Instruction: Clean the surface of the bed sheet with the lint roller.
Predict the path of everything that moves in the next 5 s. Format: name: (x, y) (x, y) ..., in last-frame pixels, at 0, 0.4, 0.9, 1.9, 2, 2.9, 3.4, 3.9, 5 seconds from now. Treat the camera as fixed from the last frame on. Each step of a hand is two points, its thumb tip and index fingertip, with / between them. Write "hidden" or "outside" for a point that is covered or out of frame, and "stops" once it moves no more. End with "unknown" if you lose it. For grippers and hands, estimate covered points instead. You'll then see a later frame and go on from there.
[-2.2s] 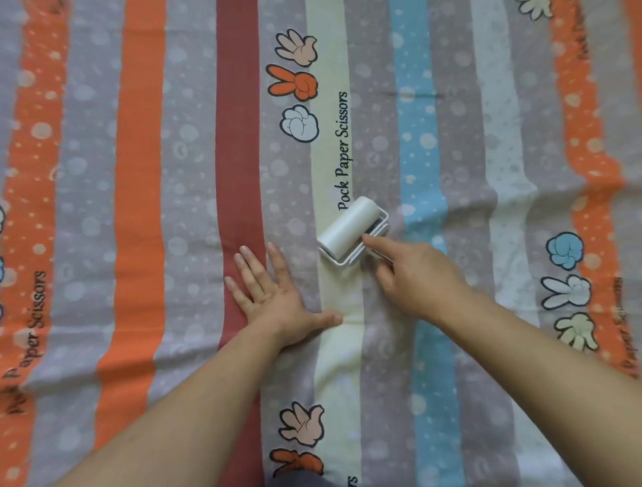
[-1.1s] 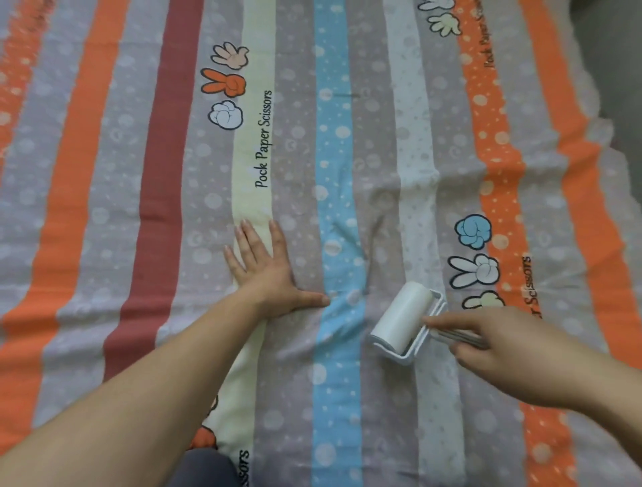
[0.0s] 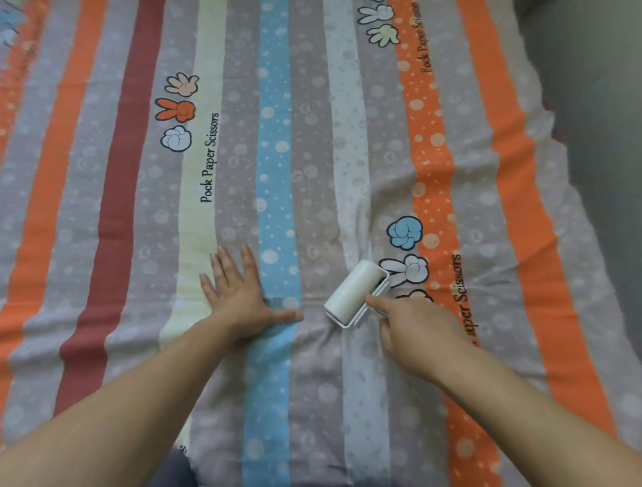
white lint roller: (359, 295) (396, 293) (318, 199) (446, 299) (473, 314) (421, 213) (500, 269) (612, 318) outside
left hand: (308, 315)/(240, 242) (345, 321)/(289, 244) (317, 287)/(270, 243) (417, 338)/(352, 252) (427, 333)/(357, 248) (422, 285)/(353, 225) (447, 284)/(373, 221) (505, 297)/(424, 230) (576, 301)/(479, 225)
right hand: (385, 315)/(363, 287) (438, 305)/(402, 285) (339, 218)/(325, 197) (479, 319)/(449, 290) (508, 333)/(473, 304) (445, 233)/(424, 212) (536, 292)/(504, 264) outside/(607, 308) outside

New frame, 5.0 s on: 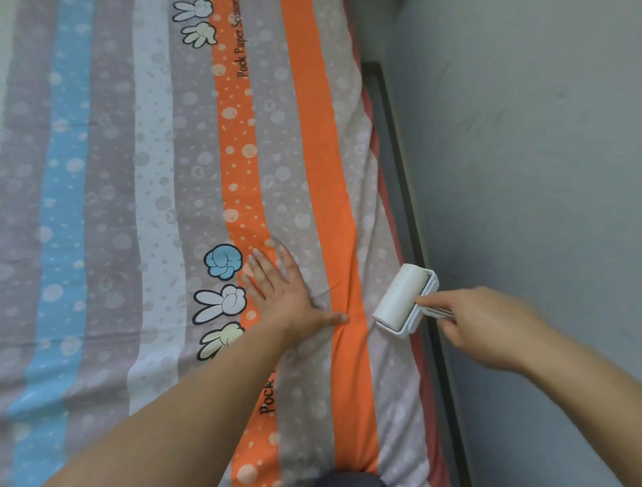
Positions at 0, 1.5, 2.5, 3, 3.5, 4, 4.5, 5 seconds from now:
white lint roller: (407, 300) (322, 270) (413, 392) (312, 322) (372, 392) (357, 430) (283, 362) (361, 468)
left hand: (355, 315)/(275, 244) (291, 339)/(246, 285) (300, 370)/(256, 294) (296, 382)/(226, 324) (309, 407)/(232, 334) (274, 445)/(208, 364) (269, 450)/(202, 364) (256, 451)/(204, 373)
right hand: (440, 312)/(411, 292) (342, 297)/(327, 267) (445, 434)/(425, 396) (339, 356)/(318, 321) (409, 423)/(377, 386) (394, 467)/(366, 420) (312, 397)/(294, 361) outside/(366, 461)

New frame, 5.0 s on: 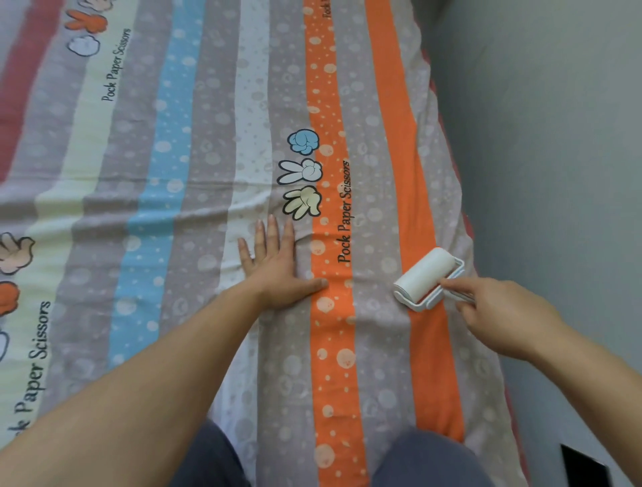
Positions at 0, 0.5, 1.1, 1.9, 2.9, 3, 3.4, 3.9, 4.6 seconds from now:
white lint roller: (430, 280) (315, 179) (353, 246) (265, 174) (363, 262) (321, 214) (232, 192) (303, 276) (204, 176)
left hand: (330, 281)/(287, 218) (294, 264)/(245, 202) (295, 277)/(247, 204) (271, 283)/(214, 214) (248, 262)/(207, 212) (238, 258)/(187, 204) (219, 262)/(163, 206) (218, 275)/(170, 209) (202, 268)/(153, 195)
right hand: (459, 298)/(434, 277) (343, 200)/(324, 179) (377, 268)/(357, 244) (288, 199)/(272, 176) (400, 273)/(371, 260) (351, 230)/(327, 214) (254, 217)/(241, 192) (325, 298)/(308, 273) (222, 198)/(212, 177)

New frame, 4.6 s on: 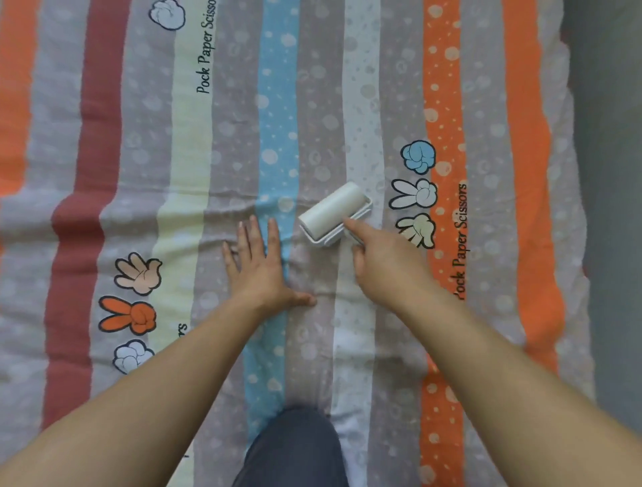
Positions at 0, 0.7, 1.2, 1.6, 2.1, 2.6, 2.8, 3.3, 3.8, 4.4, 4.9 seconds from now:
white lint roller: (337, 215) (379, 284) (440, 359) (329, 264) (326, 271) (397, 370) (335, 292) (295, 271) (369, 384) (228, 231) (309, 350)
left hand: (320, 298)/(267, 217) (318, 303)/(268, 219) (307, 324)/(272, 260) (279, 327)/(227, 251) (280, 329)/(231, 252) (266, 308)/(232, 256) (263, 318)/(200, 261) (247, 298)/(208, 259) (249, 313)/(205, 264) (234, 336)/(174, 267) (224, 321)/(178, 270)
right hand: (358, 244)/(342, 214) (398, 314)/(381, 282) (474, 388)/(445, 358) (358, 292)/(339, 261) (347, 300)/(333, 268) (431, 396)/(406, 360) (365, 323)/(343, 289) (314, 297)/(303, 281) (392, 410)/(375, 378) (244, 256)/(239, 234) (326, 379)/(314, 343)

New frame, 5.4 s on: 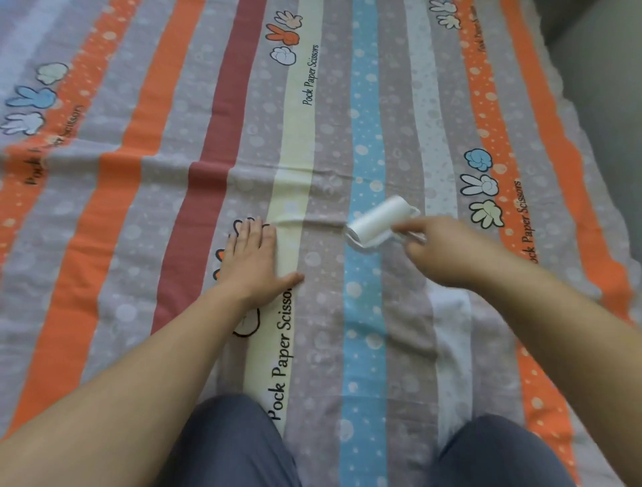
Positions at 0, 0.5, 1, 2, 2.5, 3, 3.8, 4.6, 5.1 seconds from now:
white lint roller: (383, 222) (326, 209) (383, 283) (299, 216) (364, 311) (240, 177) (321, 316) (211, 217) (262, 307)
left hand: (303, 271)/(268, 219) (283, 271)/(266, 189) (299, 267)/(273, 183) (264, 273)/(217, 201) (256, 280)/(223, 215) (233, 282)/(193, 212) (219, 263)/(191, 222) (171, 255)/(154, 218) (172, 255)/(152, 219)
right hand: (408, 239)/(389, 223) (343, 232)/(333, 213) (403, 305)/(390, 281) (316, 244)/(301, 222) (388, 332)/(369, 311) (252, 203)/(248, 182) (341, 339)/(329, 315) (224, 245)/(222, 227) (285, 327)/(272, 302)

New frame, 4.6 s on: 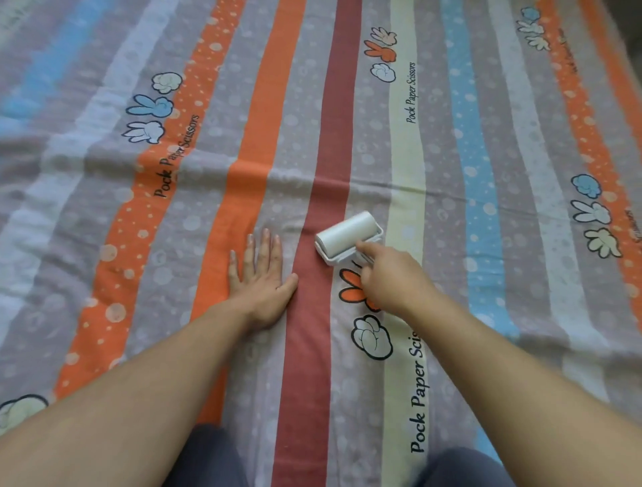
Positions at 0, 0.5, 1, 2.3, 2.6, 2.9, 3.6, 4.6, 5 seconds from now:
white lint roller: (350, 238) (419, 335) (298, 192) (338, 279) (261, 174) (270, 207) (334, 330) (258, 283) (247, 275)
left hand: (295, 272)/(276, 234) (301, 273)/(276, 235) (237, 263)/(210, 219) (271, 272)/(232, 196) (240, 265)/(211, 196) (237, 276)/(199, 210) (227, 294)/(203, 233) (194, 268)/(167, 220) (158, 256)/(135, 205)
right hand: (368, 268)/(356, 247) (455, 360)/(424, 330) (313, 219)/(305, 202) (362, 313)/(343, 282) (273, 199)/(269, 179) (280, 236)/(277, 215) (360, 361)/(340, 330) (274, 313)/(265, 282) (269, 293)/(250, 277)

